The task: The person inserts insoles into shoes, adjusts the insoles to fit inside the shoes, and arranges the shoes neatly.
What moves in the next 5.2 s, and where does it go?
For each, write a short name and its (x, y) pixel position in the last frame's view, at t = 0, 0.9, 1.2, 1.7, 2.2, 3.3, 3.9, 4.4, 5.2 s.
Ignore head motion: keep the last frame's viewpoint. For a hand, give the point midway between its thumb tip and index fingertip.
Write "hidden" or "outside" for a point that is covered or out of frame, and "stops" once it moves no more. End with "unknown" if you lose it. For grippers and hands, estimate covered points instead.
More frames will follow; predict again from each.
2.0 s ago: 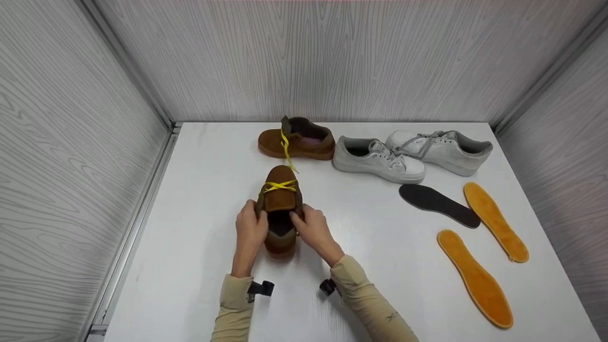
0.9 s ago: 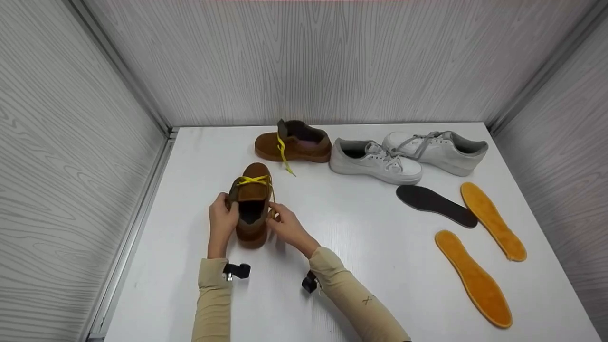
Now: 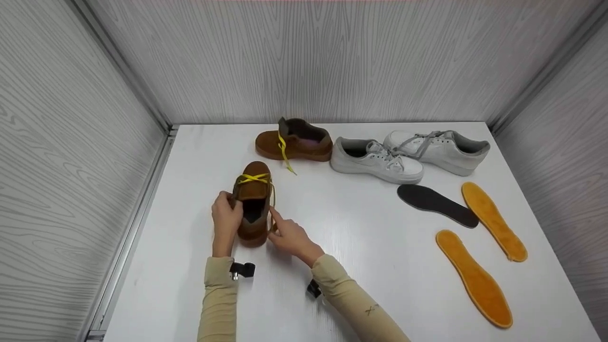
left hand: (233, 195) (272, 160) (287, 158) (305, 157) (304, 144) (300, 140) (296, 137) (292, 135) (294, 148)
right hand: (265, 215) (291, 220) (292, 220) (295, 218) (294, 218) (296, 218) (294, 218) (303, 204) (328, 172)

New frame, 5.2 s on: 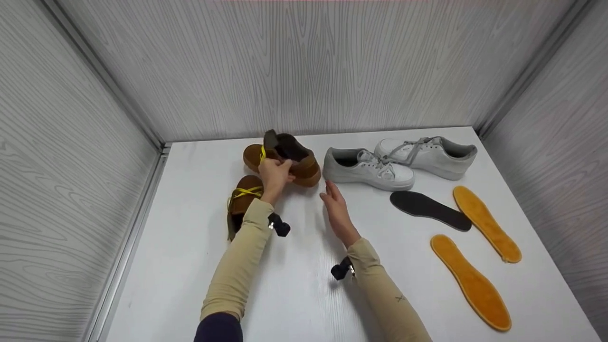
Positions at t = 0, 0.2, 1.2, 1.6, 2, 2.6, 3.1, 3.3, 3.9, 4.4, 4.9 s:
brown shoe with yellow laces: (283, 161) (289, 166) (311, 210) (318, 225) (324, 231) stops
left hand: (286, 160) (289, 168) (298, 220) (303, 233) (306, 237) (302, 242) (301, 240) (302, 239) (305, 238) (304, 234) (305, 231)
right hand: (321, 182) (324, 179) (332, 192) (336, 208) (342, 216) (335, 221) stops

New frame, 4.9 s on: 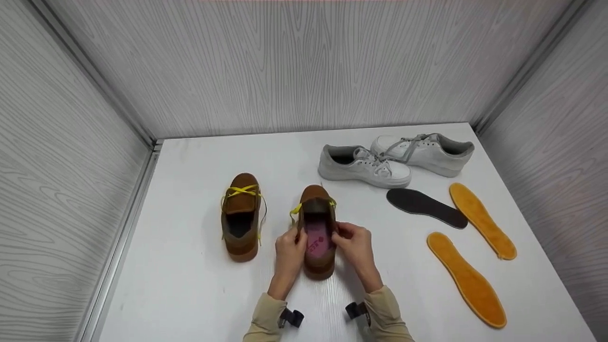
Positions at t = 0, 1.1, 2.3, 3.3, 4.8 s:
black insole: (427, 207) (427, 207) (428, 206) (426, 209) (395, 210)
left hand: (301, 230) (310, 207) (357, 213) (371, 221) (367, 219)
right hand: (329, 224) (347, 213) (404, 196) (413, 200) (384, 200)

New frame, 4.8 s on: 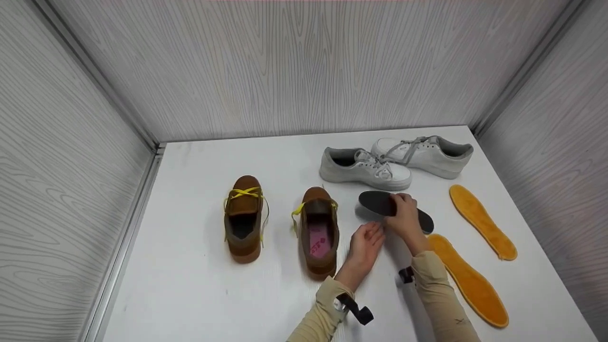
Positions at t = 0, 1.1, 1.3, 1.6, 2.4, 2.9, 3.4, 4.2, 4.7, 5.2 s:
black insole: (396, 211) (382, 217) (379, 219) (377, 223) (349, 239) (341, 247) (337, 253) (326, 266) (325, 259) (325, 255)
left hand: (368, 220) (367, 218) (366, 215) (364, 213) (333, 212) (322, 215) (315, 213) (304, 196) stops
right hand: (385, 201) (370, 208) (371, 210) (370, 208) (342, 211) (329, 217) (326, 223) (315, 247) (316, 245) (312, 239)

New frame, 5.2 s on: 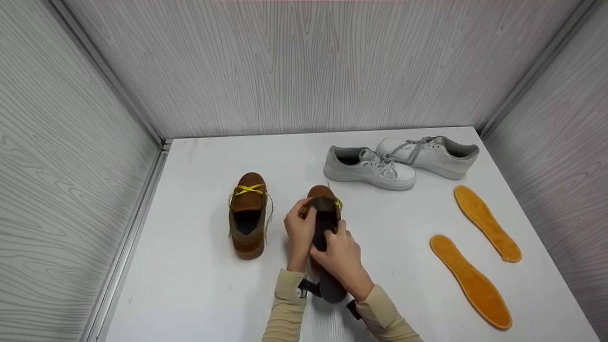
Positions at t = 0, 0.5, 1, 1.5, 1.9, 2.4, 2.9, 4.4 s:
black insole: (329, 252) (327, 253) (326, 244) (325, 234) (325, 229) (326, 235) (325, 229) (325, 228)
right hand: (316, 237) (318, 249) (320, 249) (319, 238) (318, 232) (315, 242) stops

